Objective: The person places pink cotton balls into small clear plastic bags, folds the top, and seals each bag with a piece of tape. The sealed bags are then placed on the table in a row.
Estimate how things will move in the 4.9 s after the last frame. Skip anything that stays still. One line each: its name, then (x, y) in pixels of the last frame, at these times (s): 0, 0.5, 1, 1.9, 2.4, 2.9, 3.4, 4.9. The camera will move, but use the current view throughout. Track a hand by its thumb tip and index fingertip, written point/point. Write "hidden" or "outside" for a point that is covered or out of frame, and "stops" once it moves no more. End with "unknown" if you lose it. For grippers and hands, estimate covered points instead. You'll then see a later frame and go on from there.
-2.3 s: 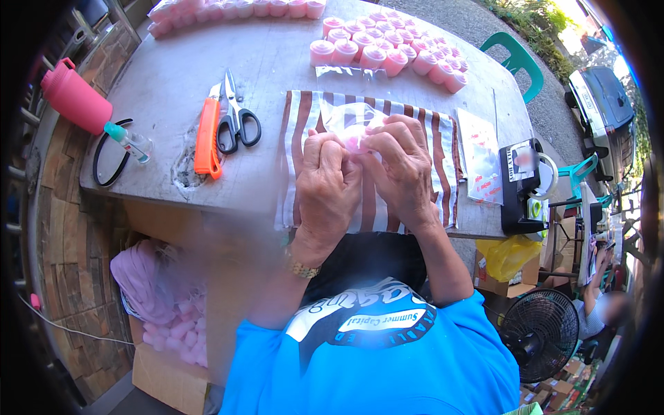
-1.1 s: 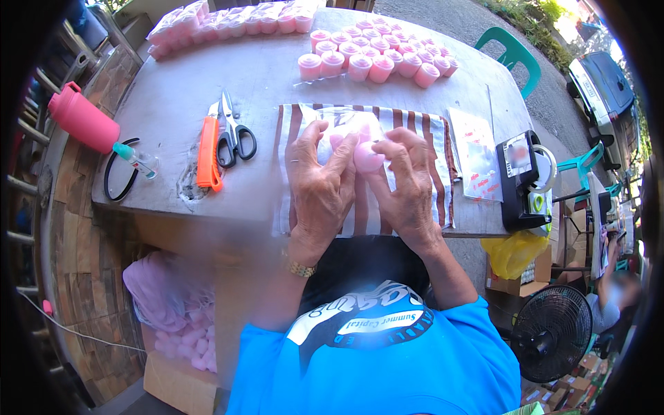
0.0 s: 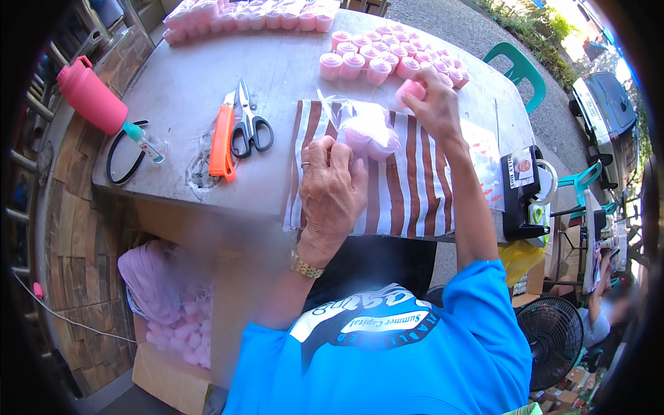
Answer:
clear plastic bag: (363, 130) (360, 127) (367, 143) (362, 138) (363, 135) (363, 133) (366, 135) (356, 132)
small pink jar: (382, 145) (382, 135) (378, 128) (376, 122) (376, 123) hidden hidden hidden
small pink jar: (410, 93) (368, 157) (363, 162) (357, 151) hidden hidden hidden hidden
small pink jar: (442, 85) (442, 85) (442, 85) (436, 85) (405, 180) (388, 168) (387, 162) hidden
small pink jar: (378, 71) (378, 71) (378, 71) (378, 71) (378, 71) (378, 71) (378, 71) (358, 165)
left hand: (356, 163)/(347, 153) (352, 160)/(350, 155) (356, 173)/(356, 168) (358, 180)/(353, 174) (367, 165)/(376, 147) (367, 167)/(379, 150) (367, 176)/(377, 154) (354, 185)/(357, 184)
right hand: (407, 94)/(414, 78) (378, 164)/(374, 144) (366, 176)/(369, 161) (425, 92)/(433, 78) (400, 184)/(413, 157) (377, 176)/(388, 164) (384, 181)/(389, 131) (360, 181)/(367, 165)

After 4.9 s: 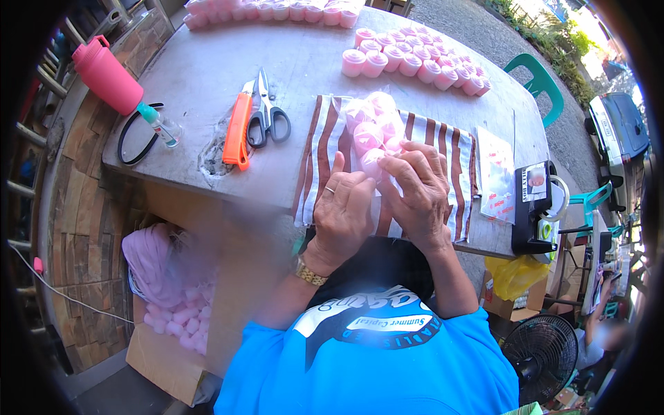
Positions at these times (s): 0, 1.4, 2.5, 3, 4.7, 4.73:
clear plastic bag: (376, 130) (385, 127) (380, 133) (437, 170) (431, 189) (431, 189)
left hand: (368, 183)/(372, 182) (384, 173)/(378, 123) (354, 163)/(348, 169) (427, 215)/(420, 176) (424, 231)/(408, 196) (423, 232)/(408, 198)
right hand: (375, 180)/(384, 164) (398, 174)/(413, 158) (392, 164)/(400, 175) (450, 124)/(454, 136) (429, 235)/(434, 216) (427, 237)/(433, 218)

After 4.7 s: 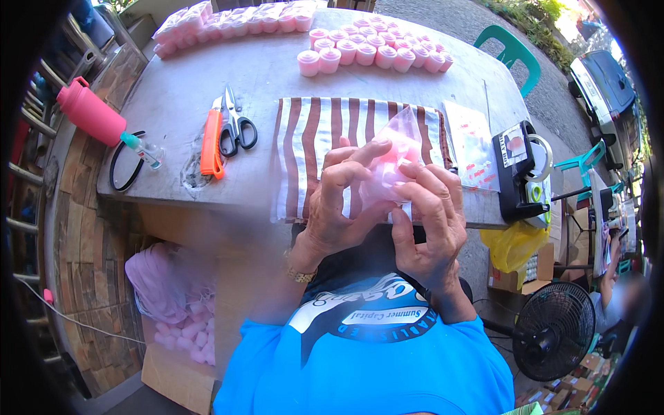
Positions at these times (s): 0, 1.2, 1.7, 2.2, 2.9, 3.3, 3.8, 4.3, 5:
clear plastic bag: (392, 161) (396, 159) (404, 158) (405, 158) (404, 166) (393, 163) stops
left hand: (395, 206)/(369, 173) (401, 203)/(411, 186) (410, 198)/(412, 197) (409, 199)/(411, 207) (408, 197)/(413, 203) (401, 194)/(407, 191) (402, 195)/(407, 172) (403, 192)/(397, 147) (409, 192)/(394, 132)
right hand: (397, 209)/(397, 188) (401, 208)/(409, 200) (422, 135)/(412, 126) (411, 128)/(406, 129) (413, 145)/(409, 137) (423, 162)/(401, 143) (400, 202)/(405, 157) (399, 202)/(400, 171) (400, 182)/(406, 176)

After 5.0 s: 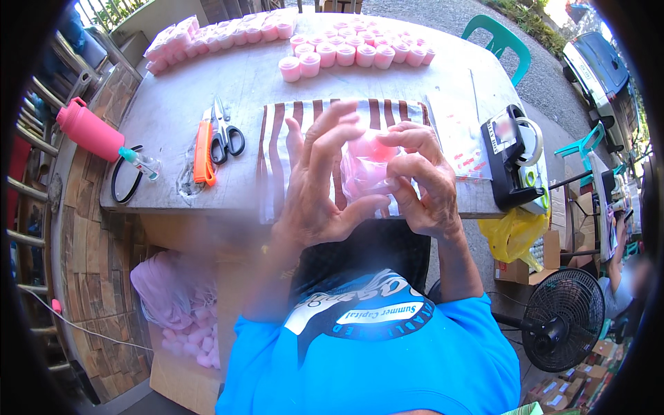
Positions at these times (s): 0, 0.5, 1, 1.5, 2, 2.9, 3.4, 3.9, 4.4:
clear plastic bag: (368, 166) (372, 169) (352, 160) (362, 155) (358, 157) (374, 173) (369, 170) stops
piece of clear tape: hidden hidden hidden (527, 176) (522, 226) (464, 169) (389, 144) (364, 82) (352, 113)
left hand: (387, 189)/(365, 131) (374, 184)/(371, 141) (342, 165)/(326, 129) (360, 162)/(344, 134) (350, 161)/(335, 128) (378, 186)/(359, 150) (386, 184)/(356, 152) (386, 181)/(363, 146) (390, 181)/(364, 144)
right hand: (380, 180)/(384, 174) (378, 175)/(386, 167) (540, 175)/(542, 174) (535, 173)/(539, 170) (523, 225)/(530, 213) (468, 183)/(469, 138) (392, 150)/(395, 110) (352, 80)/(367, 69) (365, 102)/(349, 87)

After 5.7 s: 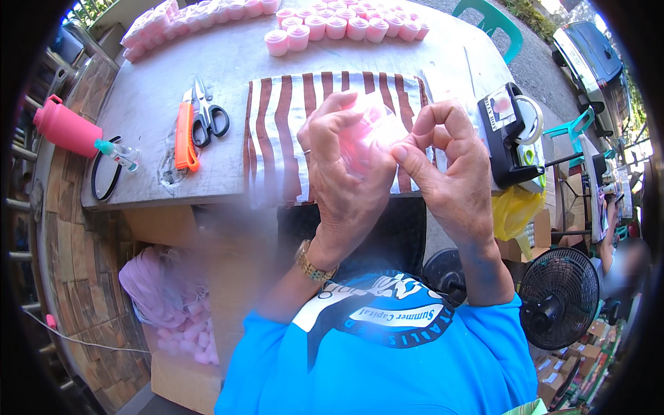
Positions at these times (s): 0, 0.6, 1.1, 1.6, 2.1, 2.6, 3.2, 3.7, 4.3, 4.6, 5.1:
clear plastic bag: (369, 135) (371, 135) (369, 137) (350, 136) (359, 135) (365, 134) (364, 131) (365, 131) (363, 134) (364, 131) (371, 143)
piece of clear tape: (400, 142) (400, 148) (392, 157) hidden hidden hidden hidden hidden hidden hidden hidden
piece of clear tape: hidden hidden hidden hidden (525, 156) (557, 192) (523, 177) (524, 191) (527, 187) (532, 186) (500, 211)
left hand: (393, 145)/(356, 115) (381, 140)/(354, 113) (382, 142)/(354, 115) (342, 155)/(328, 112) (363, 151)/(341, 113) (368, 144)/(349, 109) (364, 141)/(350, 105) (367, 145)/(351, 107) (368, 147)/(348, 109) (368, 148)/(348, 109) (376, 163)/(361, 125)
right hand: (394, 146)/(414, 130) (389, 151)/(408, 140) (383, 160)/(397, 157) (559, 164)/(559, 167) (527, 152)/(532, 144) (557, 198)/(561, 177) (519, 218)/(527, 183) (523, 228)/(530, 191) (528, 226)/(530, 187) (534, 224)/(535, 185) (504, 232)/(504, 189)

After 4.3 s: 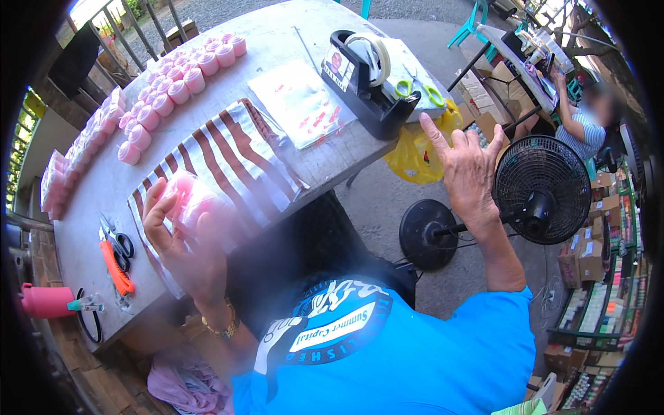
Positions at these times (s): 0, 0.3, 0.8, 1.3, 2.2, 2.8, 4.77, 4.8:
clear plastic bag: (195, 202) (194, 200) (201, 208) (217, 209) (221, 204) (228, 198) (189, 195) (191, 192)
piece of clear tape: (422, 116) (427, 111) (384, 170) (175, 180) (218, 180) (191, 186) hidden hidden
left hand: (206, 209)/(171, 193) (207, 210)/(172, 194) (220, 218)/(182, 203) (256, 217)/(204, 208) (253, 214)/(230, 200) (264, 212)/(229, 198) (226, 203)/(151, 179) (226, 202)/(151, 177)
right hand: (450, 152)/(423, 115) (455, 146)/(428, 109) (400, 190)/(376, 145) (187, 197)/(166, 149) (240, 179)/(200, 165) (207, 205)/(182, 163) (212, 207)/(237, 196) (213, 204)/(237, 194)

